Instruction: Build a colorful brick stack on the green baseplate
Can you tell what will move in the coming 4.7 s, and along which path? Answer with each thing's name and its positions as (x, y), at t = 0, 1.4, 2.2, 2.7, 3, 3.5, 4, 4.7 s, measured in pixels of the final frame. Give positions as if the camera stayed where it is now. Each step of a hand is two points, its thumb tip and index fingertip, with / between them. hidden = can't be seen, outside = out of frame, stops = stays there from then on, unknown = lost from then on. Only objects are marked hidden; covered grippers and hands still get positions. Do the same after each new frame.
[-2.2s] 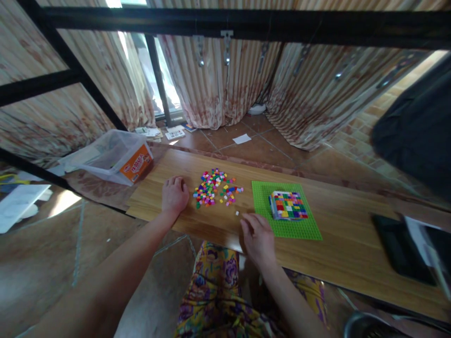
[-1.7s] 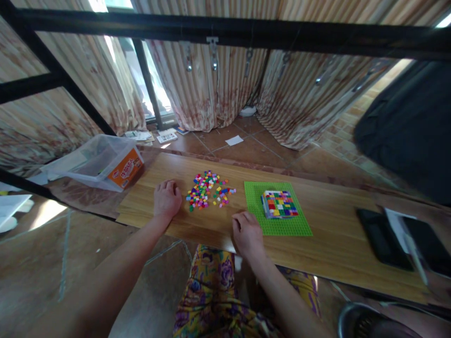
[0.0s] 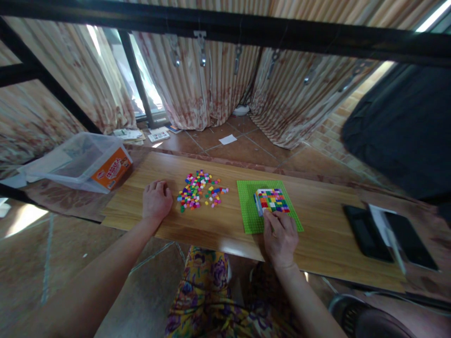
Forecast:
green baseplate with colorful brick stack: (269, 206) (261, 216) (273, 222) (271, 223) (271, 225) (252, 211) stops
small blue brick: (217, 191) (217, 191) (217, 191) (217, 191) (217, 191) (217, 191) (232, 187) (256, 181)
right hand: (267, 217)/(262, 212) (259, 196)/(257, 199) (280, 209)/(297, 200) (249, 199)/(256, 187) (252, 209)/(259, 189) (237, 206)/(239, 188) (217, 192)/(215, 194) (257, 184)/(252, 182)

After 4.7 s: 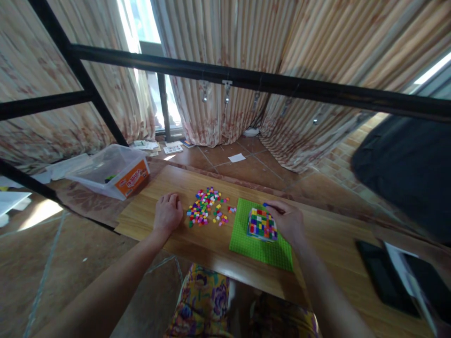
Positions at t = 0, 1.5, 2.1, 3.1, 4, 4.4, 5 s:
small blue brick: (266, 205) (255, 209) hidden hidden hidden hidden hidden
right hand: (267, 208)/(262, 205) (258, 210)/(253, 210) (250, 206)/(245, 205) (218, 214)/(210, 214) (202, 206)/(199, 208) (219, 217)/(217, 215) (221, 226)/(217, 229)

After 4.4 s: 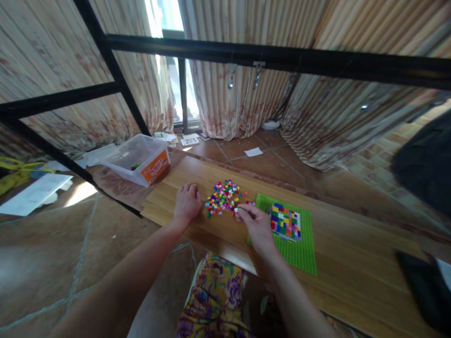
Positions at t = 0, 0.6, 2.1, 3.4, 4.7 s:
small pale brick: (236, 210) (238, 218) (233, 216) (296, 213) (276, 206)
right hand: (237, 209)/(235, 208) (239, 218)/(234, 221) (236, 220)/(230, 220) (299, 214)/(292, 211) (280, 205)/(277, 205)

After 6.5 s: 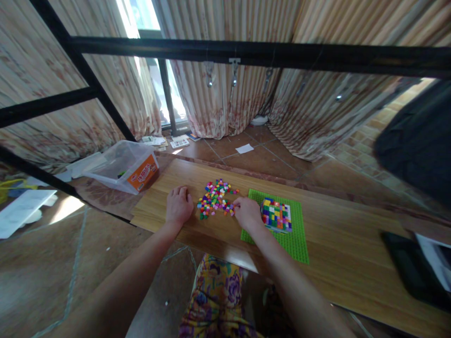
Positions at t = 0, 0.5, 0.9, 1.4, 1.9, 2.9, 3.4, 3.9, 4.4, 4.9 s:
small yellow brick: (232, 207) (235, 203) (232, 204) (244, 205) hidden hidden hidden hidden hidden hidden
right hand: (236, 209)/(232, 209) (240, 205)/(234, 205) (235, 207)/(232, 209) (248, 206)/(244, 207) (279, 205)/(277, 209) (278, 197)/(275, 199) (272, 199)/(270, 202) (279, 198)/(275, 199) (238, 215)/(234, 216) (241, 220)/(235, 222)

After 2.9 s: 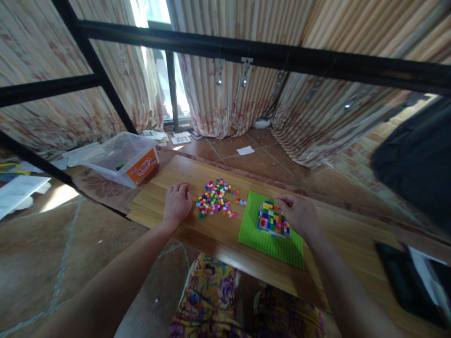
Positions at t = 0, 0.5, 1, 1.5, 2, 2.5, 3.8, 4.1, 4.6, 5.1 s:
small pink brick: (235, 215) (235, 215) (235, 215) (234, 215) (235, 217) (279, 213) hidden hidden hidden hidden
right hand: (277, 201)/(274, 203) (272, 202)/(269, 205) (279, 203)/(274, 203) (236, 217)/(232, 217) (239, 222)/(233, 223) (282, 213)/(279, 214) (268, 204)/(264, 209) (267, 208)/(263, 210) stops

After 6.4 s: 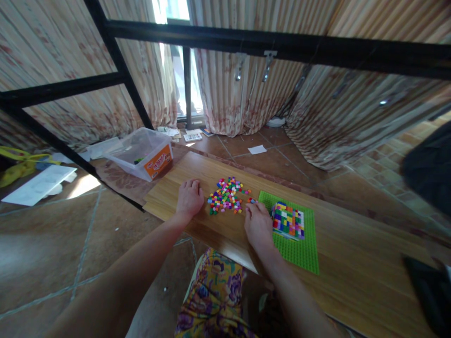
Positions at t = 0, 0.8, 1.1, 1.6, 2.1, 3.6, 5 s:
small light purple brick: hidden (242, 205) (239, 208) (273, 213) (281, 208) hidden hidden
right hand: (248, 210)/(243, 208) (243, 208)/(239, 208) (241, 207)/(237, 211) (275, 217)/(269, 214) (286, 207)/(282, 208) (292, 216)/(285, 211) (252, 219)/(250, 222)

